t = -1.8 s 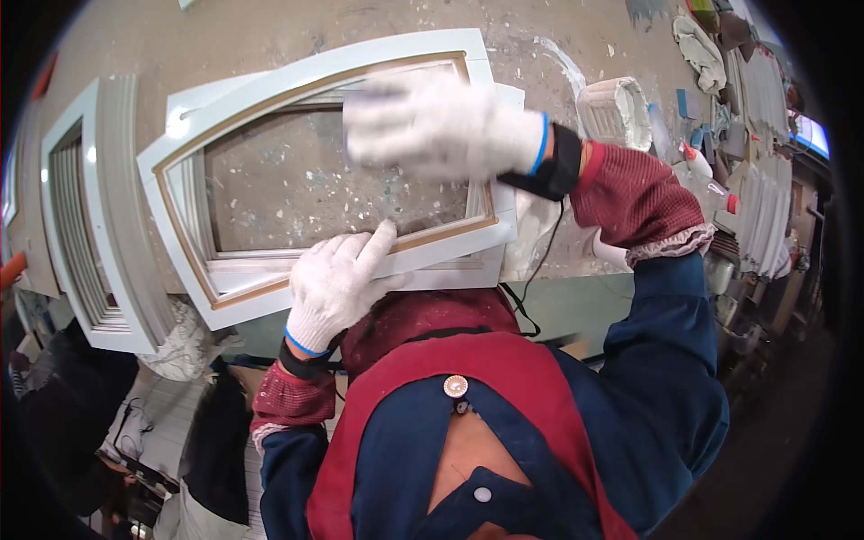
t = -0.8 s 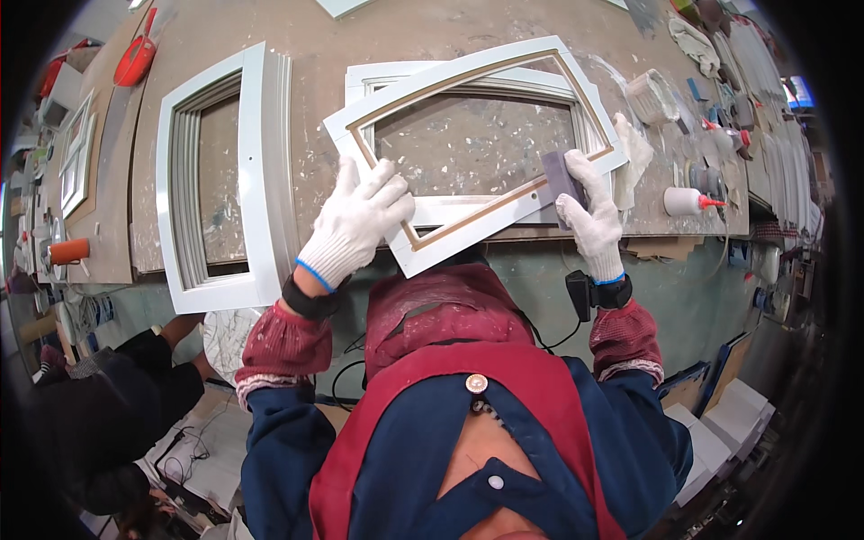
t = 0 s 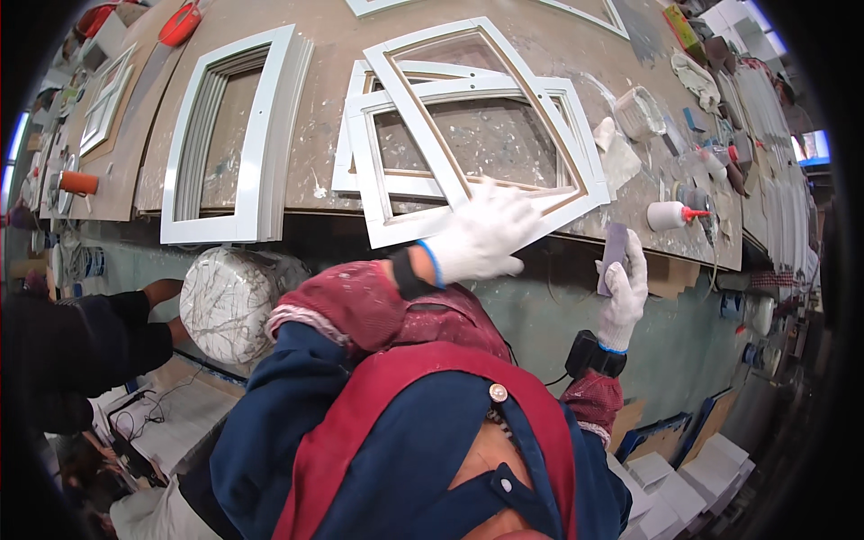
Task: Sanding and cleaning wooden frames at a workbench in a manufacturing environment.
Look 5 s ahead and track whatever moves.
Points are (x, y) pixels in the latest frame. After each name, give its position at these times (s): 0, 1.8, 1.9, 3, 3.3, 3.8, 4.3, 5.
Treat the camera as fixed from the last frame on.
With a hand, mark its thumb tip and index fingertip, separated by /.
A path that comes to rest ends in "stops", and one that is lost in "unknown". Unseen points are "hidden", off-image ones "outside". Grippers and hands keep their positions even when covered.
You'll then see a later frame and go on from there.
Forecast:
purple-blue sanding sponge: (613, 256) (415, 91) (416, 93) (630, 173) (623, 156) stops
white wooden frame: (489, 121) (485, 135) (487, 138) (482, 136) (496, 138) (496, 145) (496, 132) (556, 83)
left hand: (517, 261)/(529, 220) (480, 193)/(489, 187) (480, 193)/(490, 188) (457, 206)/(483, 172) (435, 269)/(458, 204) (444, 255)/(441, 195) (409, 210)/(419, 172) (478, 249)/(478, 227)
right hand: (613, 266)/(628, 232) (427, 111)/(408, 88) (427, 111)/(408, 88) (629, 177)/(638, 157) (624, 158)/(632, 143) (572, 248)/(559, 221) (551, 227)/(537, 207) (615, 175)/(615, 154)

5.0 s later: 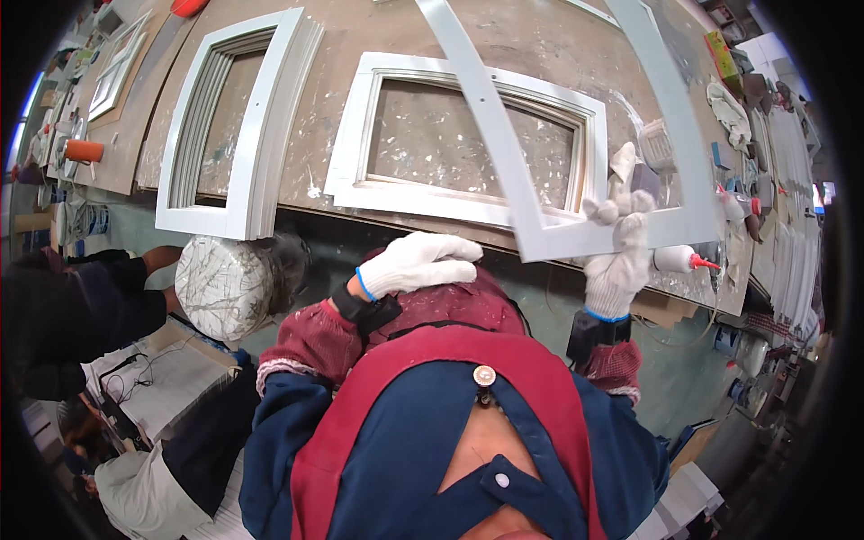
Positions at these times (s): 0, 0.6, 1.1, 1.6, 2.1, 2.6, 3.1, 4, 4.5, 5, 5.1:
white wooden frame: (581, 108) (479, 151) (469, 162) (460, 162) (415, 144) (203, 135) (232, 125) (225, 114) stops
white wooden frame: (475, 139) (475, 139) (475, 139) (475, 139) (475, 139) (475, 139) (475, 139) (475, 139) (469, 146) (456, 160) (456, 173)
left hand: (468, 272)/(473, 247) (395, 236)/(407, 241) (381, 250)/(395, 252) (311, 221)/(348, 223) (326, 231)/(341, 210) (212, 220)/(235, 210) (218, 207)/(196, 199) (202, 208)/(174, 204) (330, 184)/(319, 161) (304, 201)/(314, 185) (299, 206)/(316, 193)
right hand: (627, 222)/(632, 197) (520, 305)/(507, 298) (555, 269)/(536, 270) (549, 268)/(532, 267) (486, 259)/(473, 245) (261, 205)/(267, 210) (405, 225)/(397, 221) (602, 243)/(600, 229) (580, 259)/(594, 237) (590, 285)/(592, 264) (593, 287)/(597, 267)

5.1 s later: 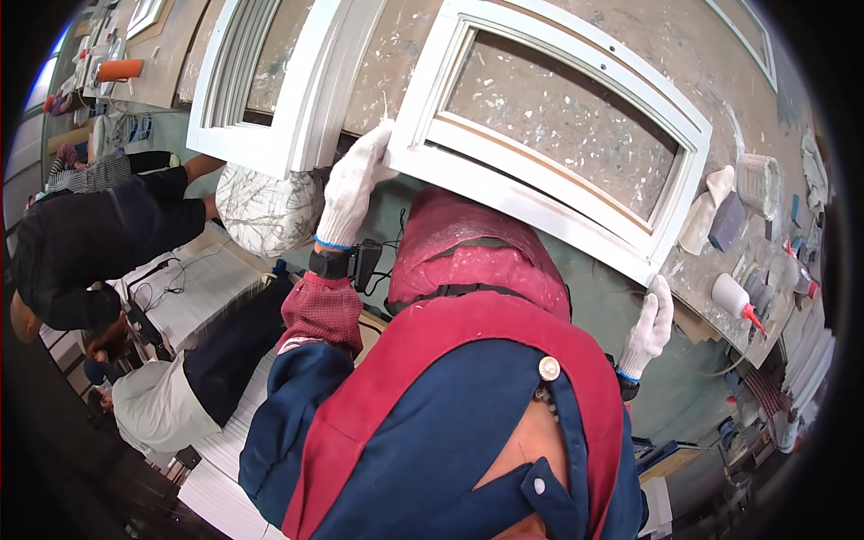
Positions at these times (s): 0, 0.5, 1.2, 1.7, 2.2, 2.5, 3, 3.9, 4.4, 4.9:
white wooden frame: (553, 140) (557, 137) (566, 117) (634, 134) (584, 142) (582, 142) (557, 119) (289, 46) (277, 43) (283, 28)
left hand: (366, 141)/(387, 126) (409, 148)/(414, 151) (320, 131)/(364, 123) (452, 183)/(463, 183) (424, 190)/(446, 182) (444, 194)/(459, 185) (395, 188)/(407, 171) (196, 147)/(206, 148) (260, 109)/(214, 124) (233, 132)/(210, 122)
right hand: (651, 296)/(660, 277) (615, 263)/(626, 232) (674, 261)/(686, 246) (656, 260)/(638, 246) (596, 254)/(588, 241) (599, 255)/(588, 237) (585, 253)/(578, 221) (347, 93)/(355, 99) (550, 209)/(545, 204) (656, 260)/(680, 250)

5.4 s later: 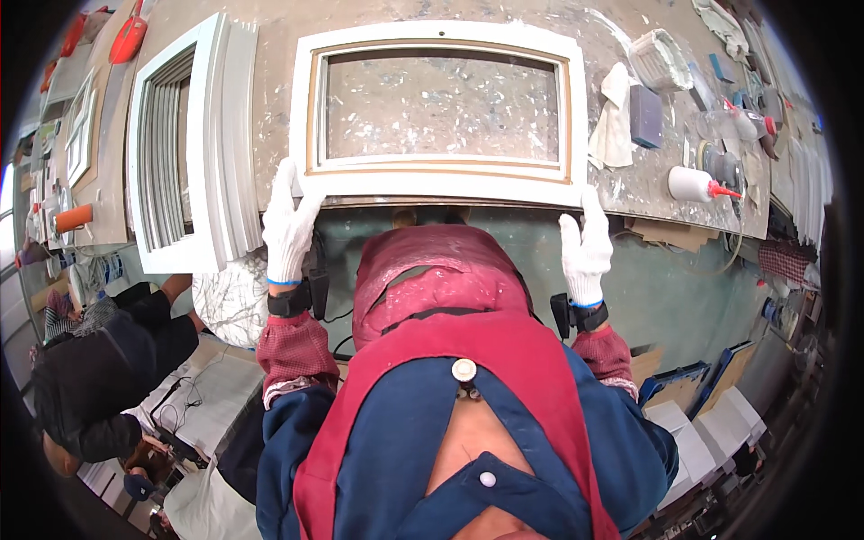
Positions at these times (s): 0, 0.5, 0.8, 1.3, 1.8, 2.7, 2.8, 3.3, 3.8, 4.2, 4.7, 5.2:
purple-blue sanding sponge: (645, 116) (645, 116) (645, 116) (645, 116) (658, 101) (553, 77) (544, 75) (489, 68) (541, 50) (642, 112) (638, 120) (638, 120)
white wooden frame: (440, 111) (439, 145) (441, 145) (439, 144) (437, 145) (443, 154) (444, 155) (441, 152) (441, 150) (446, 143) (433, 140) (552, 31)
left hand: (318, 188)/(287, 163) (300, 217)/(308, 211) (300, 218)/(314, 212) (313, 205)/(290, 186) (319, 193)/(275, 151) (322, 139)/(277, 107) (322, 138)/(277, 107) (323, 136)/(278, 107) (323, 132)/(280, 100) (317, 151)/(274, 128) (308, 230)/(310, 216) (344, 222)/(352, 197)
right hand: (568, 219)/(587, 192) (526, 241)/(531, 203) (520, 229)/(510, 200) (612, 154)/(636, 129) (638, 103)/(663, 75) (569, 109)/(528, 91) (563, 107)/(521, 90) (523, 102)/(490, 92) (539, 92)/(518, 63) (640, 115)/(660, 94) (502, 217)/(475, 188) (581, 186)/(597, 103)

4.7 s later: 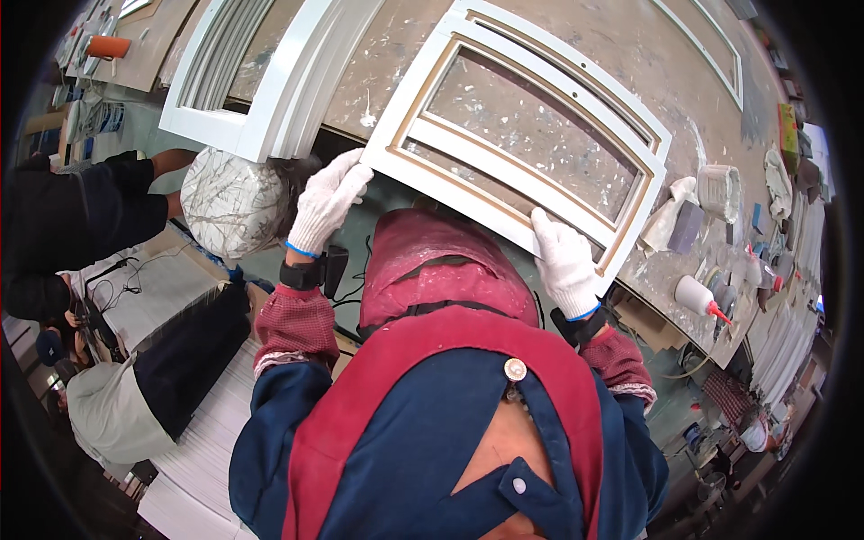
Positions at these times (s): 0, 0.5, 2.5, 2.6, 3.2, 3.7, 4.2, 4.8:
white wooden frame: (520, 151) (680, 137) (431, 62) (414, 50) (239, 47) (247, 41) (229, 47) (271, 22)
left hand: (367, 168)/(369, 155) (414, 179)/(427, 160) (301, 161)/(317, 136) (290, 162)/(306, 133) (179, 127)/(199, 131) (195, 101)/(192, 98) (241, 151)/(229, 95) (222, 146)/(237, 110)
right hand: (541, 247)/(536, 212) (658, 262)/(687, 209) (522, 188)/(495, 148) (514, 180)/(485, 141) (301, 84)/(299, 95) (439, 128)/(433, 140) (567, 192)/(555, 193) (599, 261)/(589, 257)

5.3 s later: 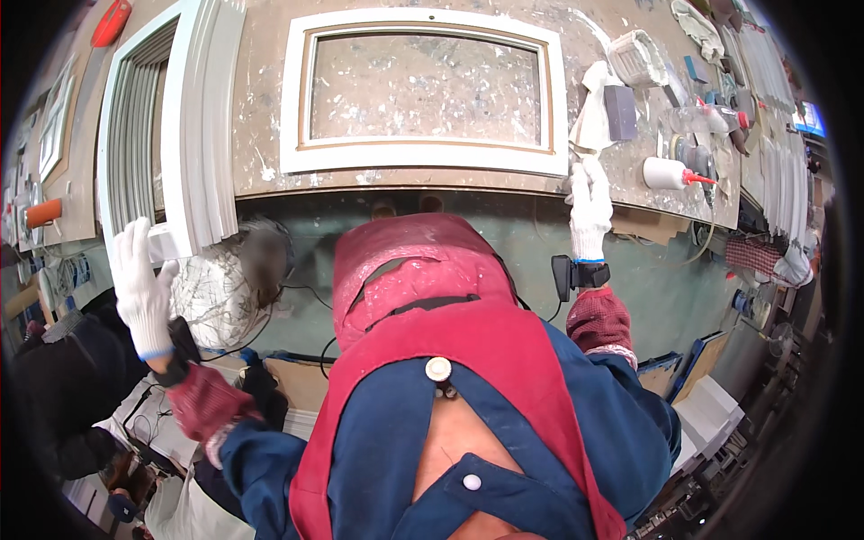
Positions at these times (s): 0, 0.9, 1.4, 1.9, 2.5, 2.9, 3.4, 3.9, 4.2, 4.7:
purple-blue sanding sponge: (620, 113) (620, 113) (620, 113) (616, 95) (391, 100) (163, 245) (166, 250) (170, 245) (162, 246) (172, 241)
white wooden frame: (149, 128) (149, 128) (149, 128) (149, 128) (148, 172) (153, 183) (163, 176) (166, 170) (159, 178) (168, 177)
white wooden frame: (425, 90) (423, 126) (403, 96) (397, 87) stops
left hand: (165, 260)/(146, 218) (312, 200)/(289, 178) (291, 209)/(276, 184) (155, 258)/(130, 250) (164, 247)/(148, 207) (176, 254)/(153, 220) (168, 255)/(149, 229) (170, 254)/(153, 232) (148, 254)/(143, 239) (168, 251)/(152, 227)
right hand: (578, 175)/(582, 163) (567, 203)/(574, 182) (595, 141)/(595, 129) (614, 98)/(626, 87) (422, 130)/(391, 45) (213, 261)/(176, 230) (207, 272)/(179, 244) (208, 262)/(181, 238) (204, 266)/(171, 233) (213, 262)/(183, 233)

